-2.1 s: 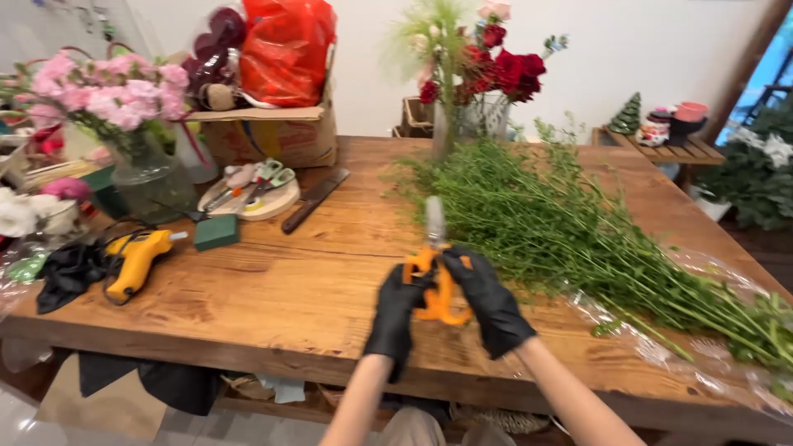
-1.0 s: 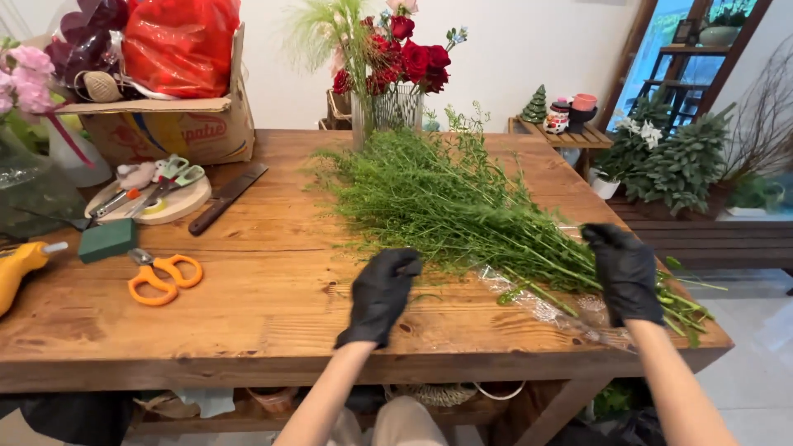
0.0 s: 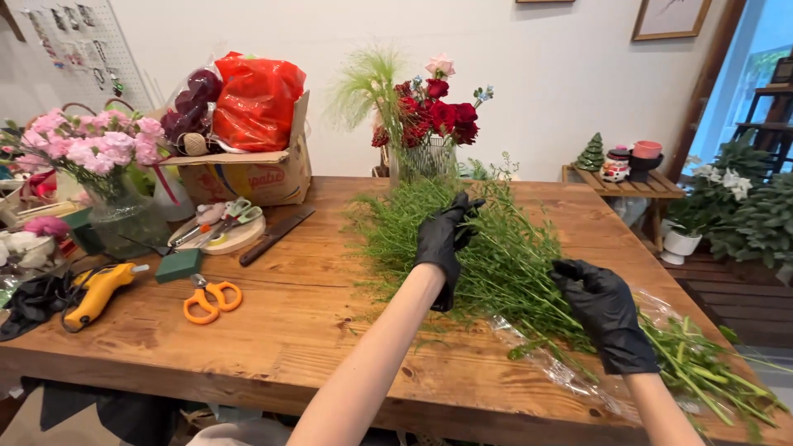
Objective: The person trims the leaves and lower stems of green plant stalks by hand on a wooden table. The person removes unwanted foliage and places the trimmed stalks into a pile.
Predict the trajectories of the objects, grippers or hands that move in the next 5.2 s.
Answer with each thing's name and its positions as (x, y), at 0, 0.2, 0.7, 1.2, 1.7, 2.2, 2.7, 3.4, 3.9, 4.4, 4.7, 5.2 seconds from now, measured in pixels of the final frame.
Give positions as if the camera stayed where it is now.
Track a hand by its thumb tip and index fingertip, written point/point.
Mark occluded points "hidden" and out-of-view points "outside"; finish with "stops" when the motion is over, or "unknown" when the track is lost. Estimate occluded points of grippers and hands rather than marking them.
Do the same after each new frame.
branching green stalk: (520, 250) (494, 243) (458, 227) (482, 232) (442, 255) (422, 284) (405, 297) (391, 297) (395, 303) (397, 298) (388, 299) (363, 306)
left hand: (485, 211)/(472, 205) (472, 203)/(462, 219) (439, 207)/(435, 212) (418, 198)/(421, 200) (392, 207)/(401, 205) (407, 289)/(411, 295) (372, 307)/(371, 309) (369, 311)/(370, 322) (364, 316)/(370, 324) (382, 317)/(383, 325) (377, 320)/(378, 320) (317, 309)/(316, 269)
right hand: (554, 273)/(559, 257) (519, 268)/(521, 225) (463, 246)/(455, 236) (511, 253)/(502, 237) (513, 228)/(508, 229) (431, 321)/(432, 312) (398, 330)/(404, 289) (369, 317)/(375, 314) (388, 337)/(395, 329) (384, 325)/(390, 324) (390, 326)/(380, 315) (372, 329)/(366, 324)

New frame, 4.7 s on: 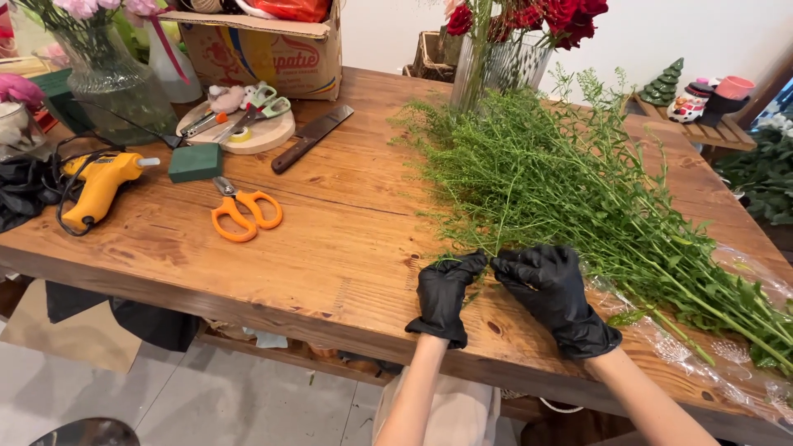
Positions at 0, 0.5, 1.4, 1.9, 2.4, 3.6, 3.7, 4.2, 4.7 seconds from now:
branching green stalk: (498, 240) (488, 253) (459, 228) (480, 240) (538, 233) (495, 195) (487, 194) (494, 209) (499, 213)
left hand: (480, 264)/(475, 262) (456, 259)/(437, 197) (459, 214)/(452, 201) (464, 196)/(465, 194) (488, 143)/(500, 121) (466, 182)/(481, 185) (485, 180)/(490, 178) (489, 194)/(486, 201) (479, 147)/(486, 167)
right hand: (501, 275)/(493, 261) (498, 283)/(493, 277) (464, 229)/(470, 240) (487, 249)/(478, 242) (556, 247)/(543, 229) (497, 195)/(499, 203) (490, 192)/(491, 196) (489, 223)/(488, 222) (526, 247)/(520, 226)

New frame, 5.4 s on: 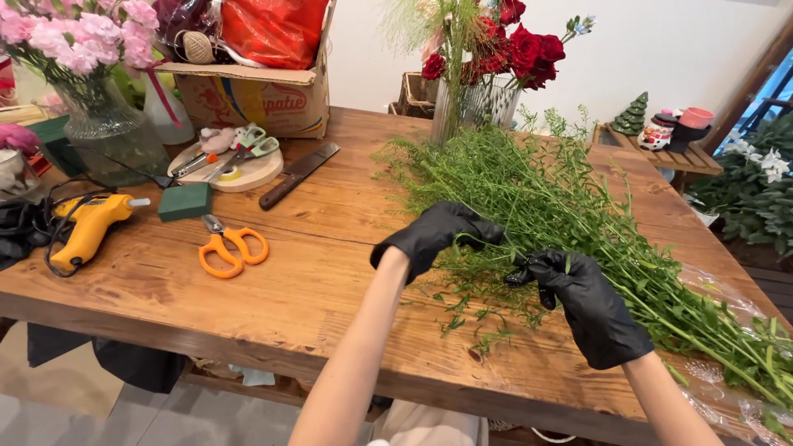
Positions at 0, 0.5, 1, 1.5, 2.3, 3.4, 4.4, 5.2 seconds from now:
branching green stalk: (506, 245) (516, 246) (507, 258) (514, 268) (493, 270) (494, 272) (591, 237) (490, 234)
left hand: (503, 239)/(496, 230) (517, 248)/(515, 218) (516, 272)/(499, 249) (512, 284)/(498, 274) (470, 263)/(490, 259) (496, 258)/(499, 249) (385, 259)/(379, 235) (508, 221)/(503, 227)
right hand: (530, 264)/(519, 265) (541, 273)/(532, 282) (529, 284)/(522, 298) (526, 284)/(522, 280) (505, 291)/(495, 284) (494, 278)/(481, 277) (640, 267)/(642, 255) (514, 253)/(511, 240)

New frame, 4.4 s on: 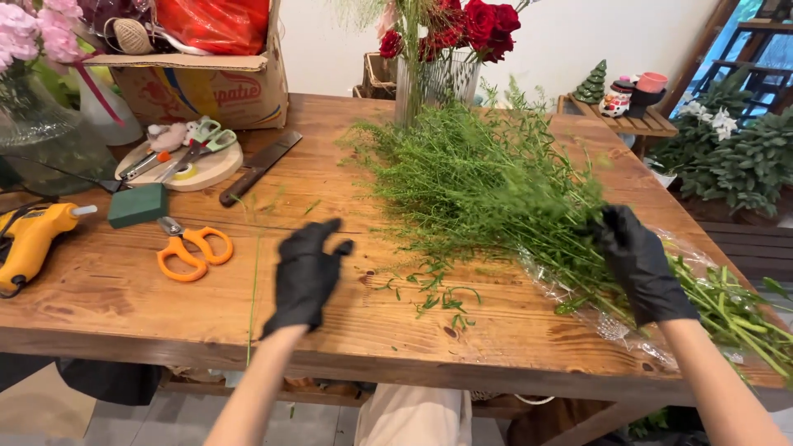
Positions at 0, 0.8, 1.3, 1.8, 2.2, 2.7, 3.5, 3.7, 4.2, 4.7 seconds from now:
branching green stalk: (551, 204) (449, 210) (447, 228) (450, 228) (450, 236) (453, 241) (431, 270) (419, 273) (374, 255) (372, 268)
left hand: (349, 245)/(340, 221) (463, 195)/(460, 201) (387, 205)/(403, 197) (442, 202)/(450, 198) (386, 214)/(424, 222) (455, 232)/(466, 221) (417, 261)/(410, 233) (374, 247)/(388, 247) (338, 230)/(359, 213) (354, 242)/(349, 241)
right hand: (598, 230)/(599, 218) (475, 227)/(472, 214) (526, 260)/(525, 250) (474, 264)/(465, 225) (492, 263)/(485, 268) (515, 272)/(488, 255) (468, 309)/(461, 292) (475, 312)/(458, 292) (390, 269)/(382, 256) (381, 283)/(388, 280)

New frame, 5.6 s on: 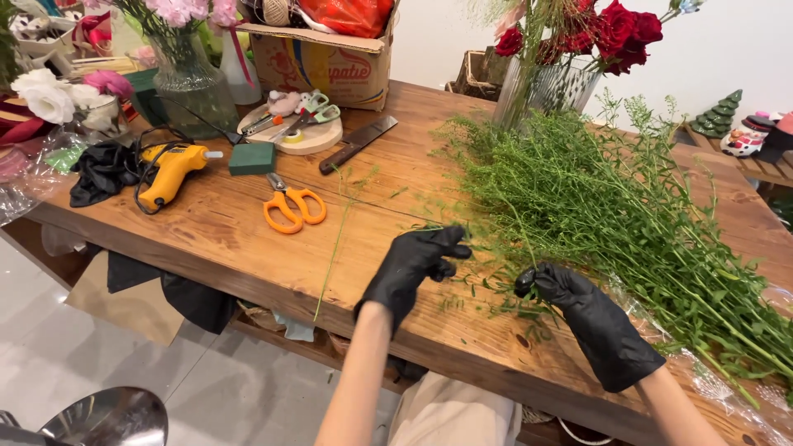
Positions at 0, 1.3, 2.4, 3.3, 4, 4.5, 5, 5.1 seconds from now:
branching green stalk: (527, 248) (486, 230) (516, 258) (540, 258) (555, 258) (542, 242) (505, 244) (502, 247)
left hand: (459, 232)/(467, 232) (467, 212)/(464, 211) (474, 215)/(482, 221) (500, 238)/(483, 216) (443, 200)/(436, 188) (559, 278)/(535, 240) (504, 217)/(485, 229) (495, 224)/(491, 234)
right hand: (543, 281)/(525, 273) (471, 264)/(480, 262) (544, 268)/(533, 263) (576, 281)/(562, 267) (576, 245)/(568, 232) (547, 229)/(533, 219) (521, 243)/(505, 232) (506, 241)/(489, 234)

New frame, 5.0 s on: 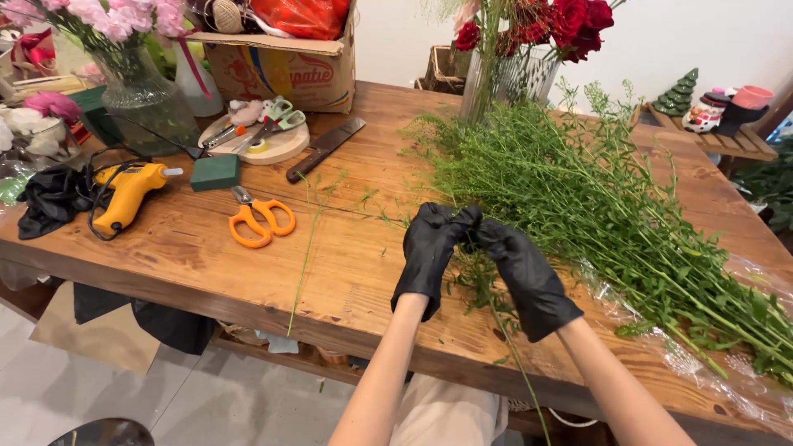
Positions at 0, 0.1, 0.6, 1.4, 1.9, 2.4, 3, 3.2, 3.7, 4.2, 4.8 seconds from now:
branching green stalk: (472, 242) (470, 244) (483, 254) (541, 219) (554, 214) (522, 222) (554, 197) (556, 213) (521, 224) (537, 217) (545, 217)
left hand: (469, 215)/(452, 229) (461, 222)/(459, 232) (461, 217)/(468, 224) (488, 233)/(471, 207) (519, 277)/(526, 270) (535, 238)/(521, 240) (490, 229)/(482, 202) (500, 200)/(498, 174) (521, 221)/(525, 229) (515, 213)/(494, 213) (538, 224)/(531, 227)
right hand: (488, 240)/(472, 230) (473, 239)/(456, 233) (486, 262)/(489, 273) (569, 257)/(567, 244) (574, 260)/(568, 251) (539, 259)/(539, 257) (569, 242)/(557, 230) (574, 252)/(552, 249) (546, 275)/(530, 268) (550, 261)/(537, 255) (558, 260)/(544, 252)

